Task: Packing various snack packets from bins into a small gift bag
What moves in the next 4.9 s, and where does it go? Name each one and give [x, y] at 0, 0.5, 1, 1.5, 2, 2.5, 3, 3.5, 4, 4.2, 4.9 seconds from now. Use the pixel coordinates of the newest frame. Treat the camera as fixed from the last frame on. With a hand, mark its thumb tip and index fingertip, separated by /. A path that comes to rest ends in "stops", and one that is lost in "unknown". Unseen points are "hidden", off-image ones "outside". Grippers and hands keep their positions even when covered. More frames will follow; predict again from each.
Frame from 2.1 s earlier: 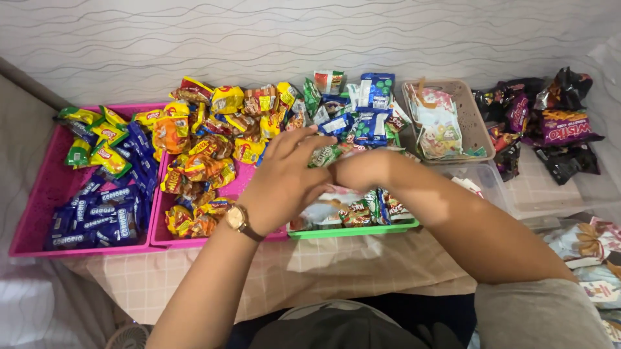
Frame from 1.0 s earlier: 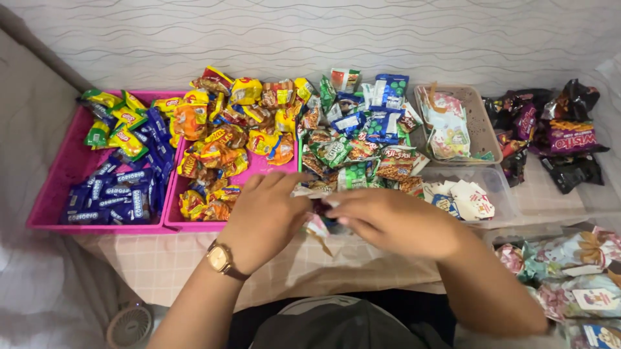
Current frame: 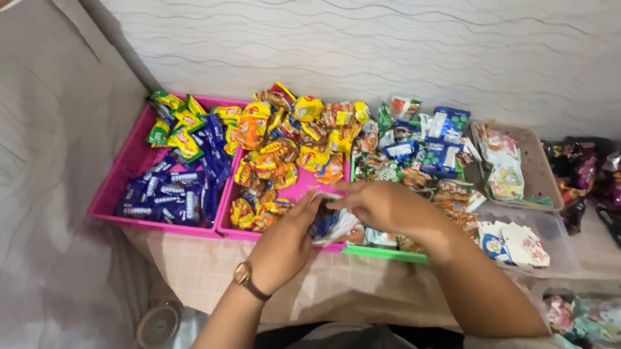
pink and white drawstring gift bag: [332, 221] [323, 212] [320, 209] [322, 214] [317, 220] [312, 212] [311, 214] [314, 215] [322, 230] [322, 230] [319, 201]
brown and yellow snack packet: [314, 135] [314, 133] [311, 135] [342, 158] [315, 219] hidden hidden hidden [324, 225] [321, 226] [314, 198]
left hand: [305, 237]/[323, 199] [297, 224]/[313, 188] [295, 219]/[310, 184] [305, 224]/[314, 189] [305, 233]/[316, 194] [299, 238]/[309, 198] [304, 245]/[322, 204] [309, 245]/[326, 207] [302, 242]/[320, 212] [304, 242]/[311, 224] [193, 198]/[168, 169]
right hand: [358, 205]/[326, 203] [314, 147]/[326, 127] [307, 142]/[308, 140] [335, 177]/[337, 141] [333, 220]/[319, 212] [308, 232]/[307, 231] [294, 226]/[289, 229] [315, 242]/[305, 243] [345, 235]/[319, 210] [343, 240]/[318, 207] [341, 217]/[337, 171]

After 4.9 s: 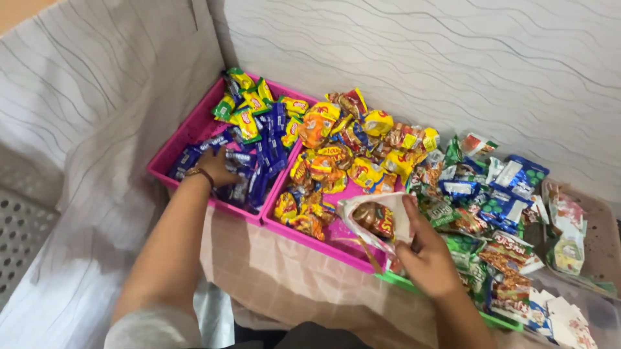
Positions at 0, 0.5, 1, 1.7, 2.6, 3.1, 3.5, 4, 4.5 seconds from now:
pink and white drawstring gift bag: [378, 223] [366, 208] [366, 212] [361, 237] [379, 258] [387, 256] [389, 255] [367, 243] [373, 238]
brown and yellow snack packet: [375, 219] [364, 206] [362, 210] [359, 234] hidden hidden [389, 257] [381, 247] [374, 238]
bunch of blue cookie packets: [236, 163] [239, 156] [240, 157] [239, 143] [393, 264] [393, 252] [394, 244] [386, 235] [379, 228]
left hand: [242, 181]/[225, 145] [250, 165]/[244, 155] [247, 175]/[244, 147] [244, 145]/[240, 145] [376, 255]/[384, 258] [375, 253]/[383, 248] [364, 260]/[364, 260] [365, 264]/[365, 265] [355, 254]/[351, 202]
right hand: [397, 246]/[406, 198] [386, 227]/[392, 186] [381, 233]/[387, 190] [379, 257]/[380, 209] [395, 284]/[385, 238] [403, 286]/[396, 237] [416, 285]/[400, 239] [363, 274]/[371, 245] [403, 246]/[398, 238]

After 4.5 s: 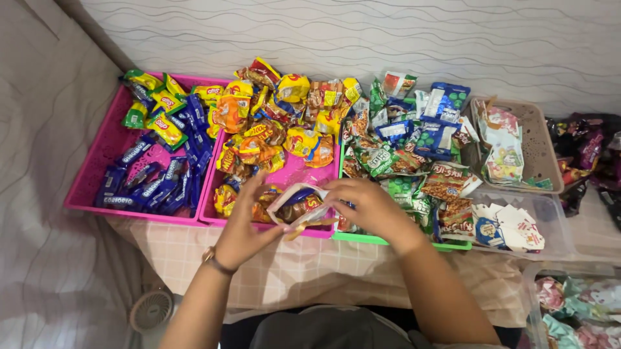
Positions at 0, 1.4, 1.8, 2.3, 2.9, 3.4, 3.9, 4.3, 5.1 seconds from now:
pink and white drawstring gift bag: [301, 207] [417, 204] [409, 196] [406, 199] [408, 198] [399, 198] [394, 198] [390, 195] [391, 202]
bunch of blue cookie packets: [302, 196] hidden hidden hidden [417, 190] [402, 196] [397, 197] [392, 194] [392, 199]
left hand: [287, 228]/[268, 179] [402, 184]/[408, 188] [374, 170]/[386, 181] [372, 172]/[383, 182] [368, 198]/[360, 186] [389, 223]/[391, 223] [389, 231]/[383, 230] [389, 230]/[383, 224] [392, 238]/[387, 243]
right hand: [332, 206]/[325, 199] [458, 186]/[446, 189] [427, 212]/[440, 199] [424, 211]/[419, 194] [422, 223]/[421, 219] [406, 248]/[405, 246] [404, 248]/[405, 246] [393, 251]/[400, 241] [405, 238]/[389, 236]

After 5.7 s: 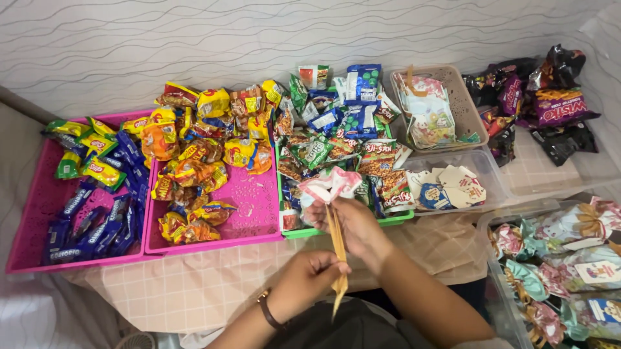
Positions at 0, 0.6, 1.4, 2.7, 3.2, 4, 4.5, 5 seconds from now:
pink and white drawstring gift bag: [327, 194] [314, 188] [318, 189] stops
left hand: [345, 265]/[345, 275] [335, 253]/[333, 259] [309, 214]/[311, 205] [313, 224]/[318, 206] [314, 219]/[309, 208] [309, 219]/[317, 215] [325, 234]/[321, 223] [332, 235]/[321, 229]
right hand: [330, 198]/[315, 204] [329, 218]/[325, 211] [328, 223]/[326, 214] [325, 213]/[328, 209] [321, 222]/[327, 204] [326, 221]/[323, 213] [322, 223]/[319, 217] [320, 220]/[318, 218]

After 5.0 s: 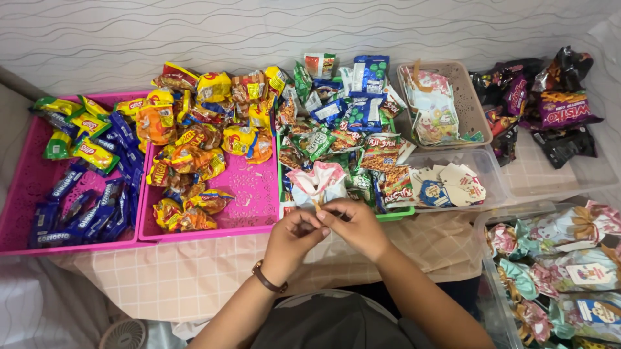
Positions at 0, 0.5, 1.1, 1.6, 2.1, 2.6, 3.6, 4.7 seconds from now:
blue and white gift tag: [433, 193] [433, 193] [433, 193] [433, 193] [433, 193] [433, 193] [433, 193] [417, 193]
left hand: [330, 230]/[320, 224] [328, 244]/[337, 241] [324, 215]/[315, 206] [318, 222]/[319, 196] [314, 223]/[316, 205] [318, 220]/[314, 205] [320, 223]/[316, 198] [322, 222]/[325, 197]
right hand: [319, 215]/[317, 212] [324, 210]/[321, 210] [329, 219]/[327, 199] [333, 216]/[326, 196] [334, 217]/[326, 198] [334, 212]/[331, 209] [332, 213]/[329, 210] [407, 184]/[411, 184]

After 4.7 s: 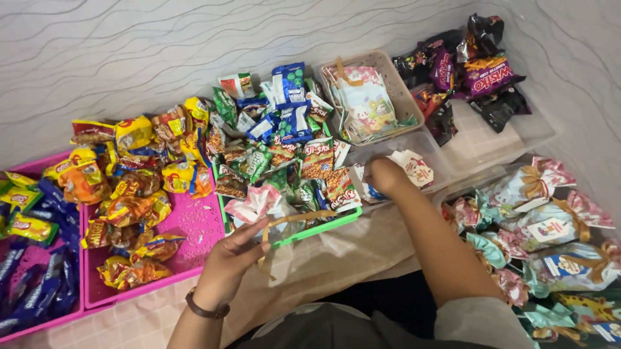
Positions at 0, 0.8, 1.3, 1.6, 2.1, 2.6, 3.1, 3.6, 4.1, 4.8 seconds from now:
pink and white drawstring gift bag: [262, 211] [261, 211] [264, 216] [271, 217] [274, 217] [272, 221] [273, 223] [270, 238] [262, 221] [259, 221]
blue and white gift tag: [373, 188] [370, 176] [311, 232] [285, 236] [290, 242] [298, 257] [277, 255] [273, 267] [269, 249] [254, 255]
left hand: [268, 247]/[268, 220] [270, 248]/[270, 221] [276, 253]/[273, 222] [276, 259]/[278, 228] [277, 256]/[277, 229] [282, 260]/[291, 239] [272, 258]/[282, 240] [261, 278]/[264, 267] [256, 254]/[261, 248] [244, 236]/[249, 239]
right hand: [365, 180]/[369, 179] [367, 169]/[373, 160] [317, 216]/[315, 205] [300, 228]/[294, 217] [297, 237]/[295, 226] [293, 223]/[297, 214] [296, 249]/[296, 239] [301, 260]/[300, 256] [289, 232]/[289, 232] [276, 249]/[282, 248]

